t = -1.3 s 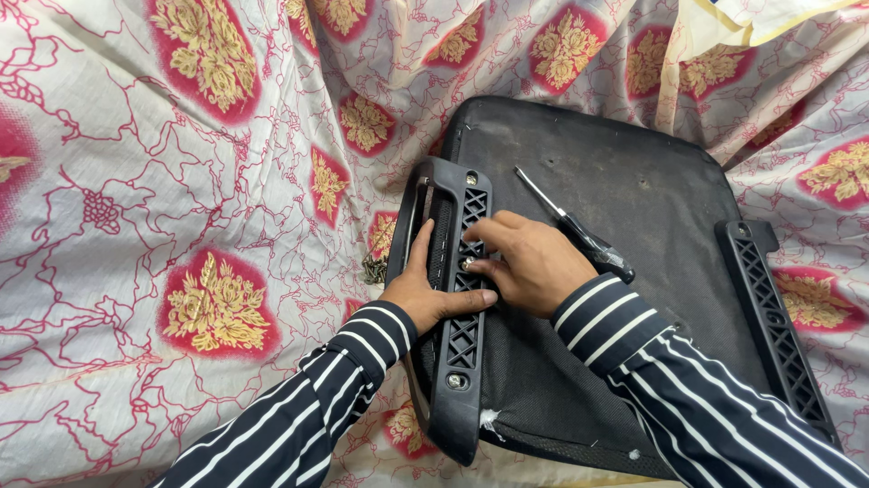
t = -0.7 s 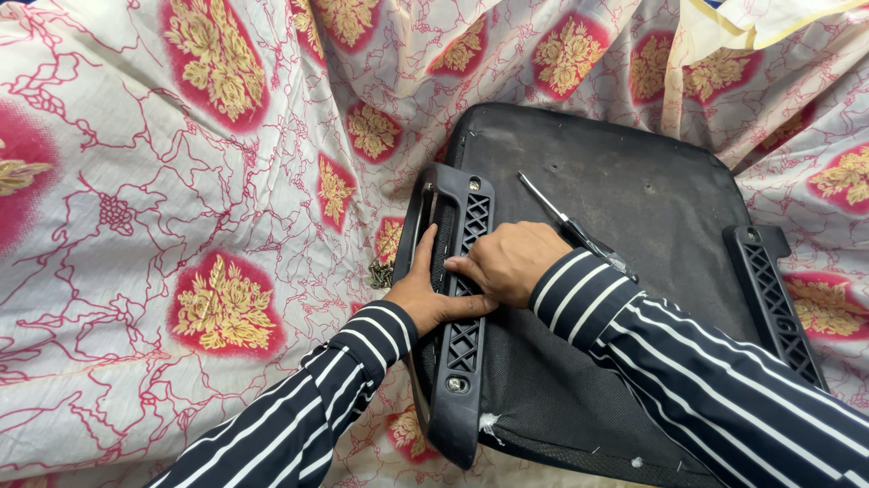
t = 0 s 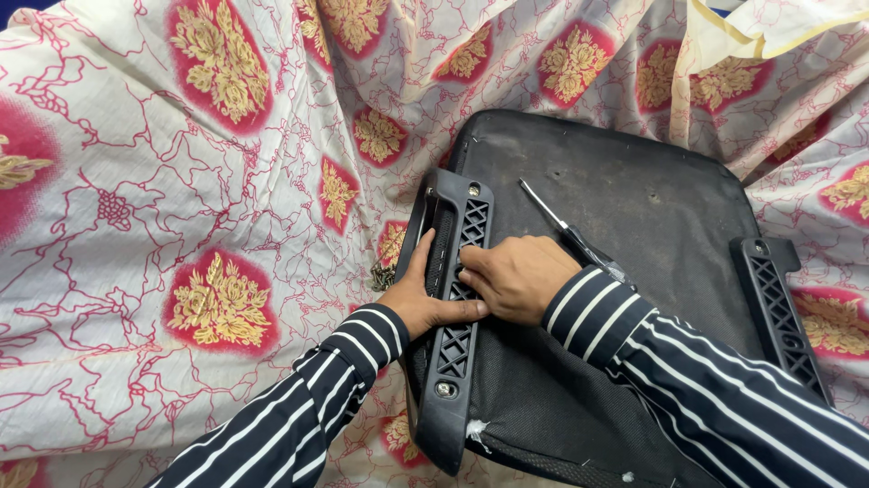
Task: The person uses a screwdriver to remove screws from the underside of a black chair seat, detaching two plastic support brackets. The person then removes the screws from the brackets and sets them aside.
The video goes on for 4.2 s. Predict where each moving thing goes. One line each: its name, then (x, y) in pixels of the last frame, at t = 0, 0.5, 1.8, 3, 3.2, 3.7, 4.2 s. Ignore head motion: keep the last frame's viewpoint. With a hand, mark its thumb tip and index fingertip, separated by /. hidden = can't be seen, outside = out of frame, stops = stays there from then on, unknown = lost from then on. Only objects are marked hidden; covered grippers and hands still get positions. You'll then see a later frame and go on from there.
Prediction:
black-handled screwdriver: (576, 240) (576, 240) (576, 240) (566, 210) (558, 200) (556, 206) (551, 204)
left hand: (479, 311)/(427, 231) (481, 310)/(425, 234) (482, 313)/(423, 233) (481, 296)/(462, 215) (483, 292)/(476, 238) (482, 291)/(474, 240) (481, 295)/(475, 248)
right hand: (464, 279)/(482, 277) (463, 281)/(479, 269) (461, 278)/(482, 272) (582, 188)/(608, 169) (569, 170)/(605, 142) (564, 173)/(594, 132) (551, 177)/(578, 130)

